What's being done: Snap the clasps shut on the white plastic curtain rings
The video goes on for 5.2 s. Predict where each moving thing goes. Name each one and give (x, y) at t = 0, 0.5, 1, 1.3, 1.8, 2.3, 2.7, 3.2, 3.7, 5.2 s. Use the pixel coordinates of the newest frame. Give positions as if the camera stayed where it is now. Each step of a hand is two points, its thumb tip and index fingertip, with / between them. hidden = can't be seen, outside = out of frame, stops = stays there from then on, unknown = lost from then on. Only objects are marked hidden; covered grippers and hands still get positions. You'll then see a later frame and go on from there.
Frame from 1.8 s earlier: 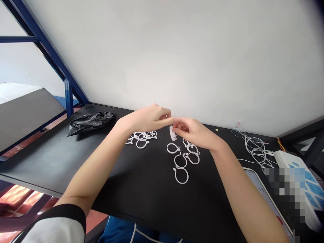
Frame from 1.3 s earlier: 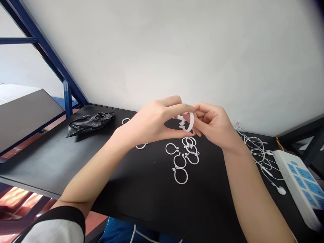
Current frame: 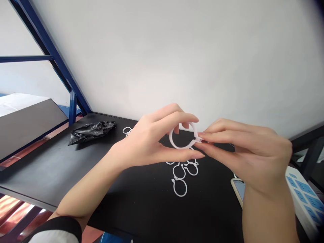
white plastic curtain ring: (182, 135) (179, 146) (177, 145) (177, 148) (177, 150) (177, 144) (152, 139) hidden hidden hidden
white plastic curtain ring: (170, 162) (170, 162) (170, 162) (170, 162) (170, 162) (170, 162) (170, 162) (171, 149) hidden hidden
left hand: (201, 159)/(199, 128) (209, 165)/(191, 144) (210, 162)/(191, 143) (213, 166)/(192, 145) (216, 168)/(192, 147) (206, 165)/(186, 140) (153, 148)/(150, 142) (158, 136)/(154, 133) (206, 166)/(195, 127) (199, 157)/(194, 140)
right hand: (198, 144)/(198, 144) (198, 153)/(201, 153) (203, 151)/(202, 158) (207, 149)/(204, 158) (208, 149)/(204, 160) (200, 146)/(197, 153) (170, 155)/(171, 153) (175, 145)/(175, 147) (200, 130)/(201, 130) (208, 149)/(207, 156)

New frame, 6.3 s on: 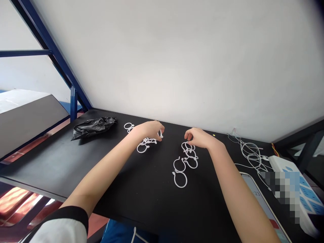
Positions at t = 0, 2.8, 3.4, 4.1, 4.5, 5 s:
white plastic curtain ring: (187, 145) (186, 139) (183, 137) (181, 148) (182, 153) (182, 153)
left hand: (161, 140)/(161, 134) (208, 155)/(197, 140) (182, 141)/(179, 144) (181, 142)/(173, 151) (182, 145)/(175, 152) (181, 145)/(172, 155)

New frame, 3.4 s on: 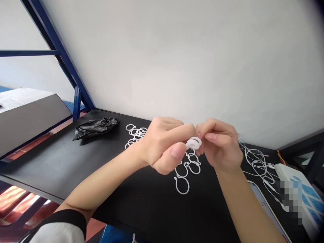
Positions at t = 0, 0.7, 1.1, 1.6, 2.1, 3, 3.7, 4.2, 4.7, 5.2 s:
white plastic curtain ring: (192, 144) (190, 156) (190, 161) (190, 162) (190, 162) (158, 149) stops
white plastic curtain ring: hidden hidden hidden hidden hidden (189, 150) (196, 144) (203, 153) (200, 152) (188, 143)
left hand: (196, 151)/(188, 151) (190, 150)/(181, 159) (191, 153)/(183, 160) (191, 153)/(181, 163) (190, 152)/(181, 163) (161, 140)/(158, 135) (215, 167)/(208, 139) (222, 185)/(214, 144) (220, 180)/(206, 144) (213, 160)/(198, 141)
right hand: (199, 133)/(199, 142) (205, 155)/(195, 164) (205, 154)/(199, 165) (204, 155)/(198, 167) unknown

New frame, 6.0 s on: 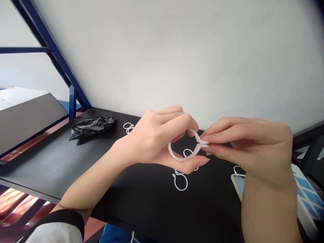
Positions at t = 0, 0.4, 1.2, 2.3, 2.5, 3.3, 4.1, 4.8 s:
white plastic curtain ring: (183, 144) (182, 147) (182, 148) (161, 141) (161, 142) (150, 157) stops
white plastic curtain ring: (188, 153) (188, 153) (188, 153) (188, 153) (188, 153) (176, 133) hidden hidden
left hand: (205, 155)/(191, 143) (197, 153)/(189, 146) (197, 153)/(188, 147) (156, 148)/(161, 142) (155, 149)/(161, 143) (187, 143)/(179, 132) (199, 146)/(185, 126) (205, 152)/(186, 133)
right hand: (202, 147)/(207, 147) (203, 153)/(209, 154) (204, 152)/(210, 157) unknown

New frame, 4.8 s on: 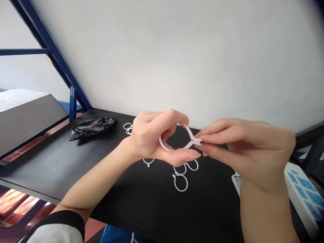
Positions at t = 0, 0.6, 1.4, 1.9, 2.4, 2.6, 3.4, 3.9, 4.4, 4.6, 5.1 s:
white plastic curtain ring: hidden hidden (176, 139) (176, 139) (177, 135) (177, 130) (182, 120) (161, 140) stops
white plastic curtain ring: (180, 169) (180, 169) (180, 169) (180, 169) (180, 169) (180, 169) (180, 169) (180, 169) (177, 164) (173, 156) hidden
left hand: (205, 153)/(186, 134) (204, 149)/(188, 136) (204, 149)/(185, 135) (204, 150)/(186, 133) (208, 146)/(188, 131) (209, 145)/(186, 127) (194, 131)/(189, 122) (157, 134)/(160, 136) (152, 139)/(156, 140) (154, 138)/(158, 138) (209, 152)/(192, 121)
right hand: (198, 145)/(203, 146) (202, 145)/(205, 150) (202, 146)/(206, 152) (204, 144)/(208, 155) (204, 143)/(207, 152) (202, 138)/(204, 145) (189, 124)/(188, 126) (182, 155)/(178, 148) (183, 162)/(180, 161) (178, 154)/(176, 155) (188, 125)/(190, 129)

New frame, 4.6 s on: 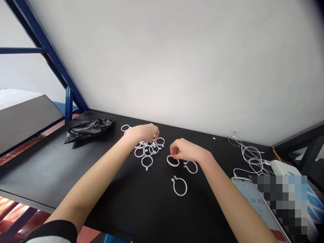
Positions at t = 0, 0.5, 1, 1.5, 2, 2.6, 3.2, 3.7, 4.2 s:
white plastic curtain ring: (173, 161) hidden hidden hidden hidden hidden hidden hidden (152, 142)
left hand: (152, 141)/(156, 140) (210, 158)/(193, 126) (213, 156)/(194, 130) (217, 166)/(198, 128) (204, 148)/(188, 137) (207, 150)/(190, 140) (207, 152)/(189, 141) (194, 138)/(182, 130) (155, 138)/(154, 136)
right hand: (176, 157)/(175, 158) (188, 129)/(190, 133) (207, 140)/(200, 136) (200, 143)/(201, 146) (208, 145)/(208, 157) (209, 142)/(210, 158) (211, 142)/(208, 158) (196, 139)/(193, 145) (192, 165)/(188, 158)

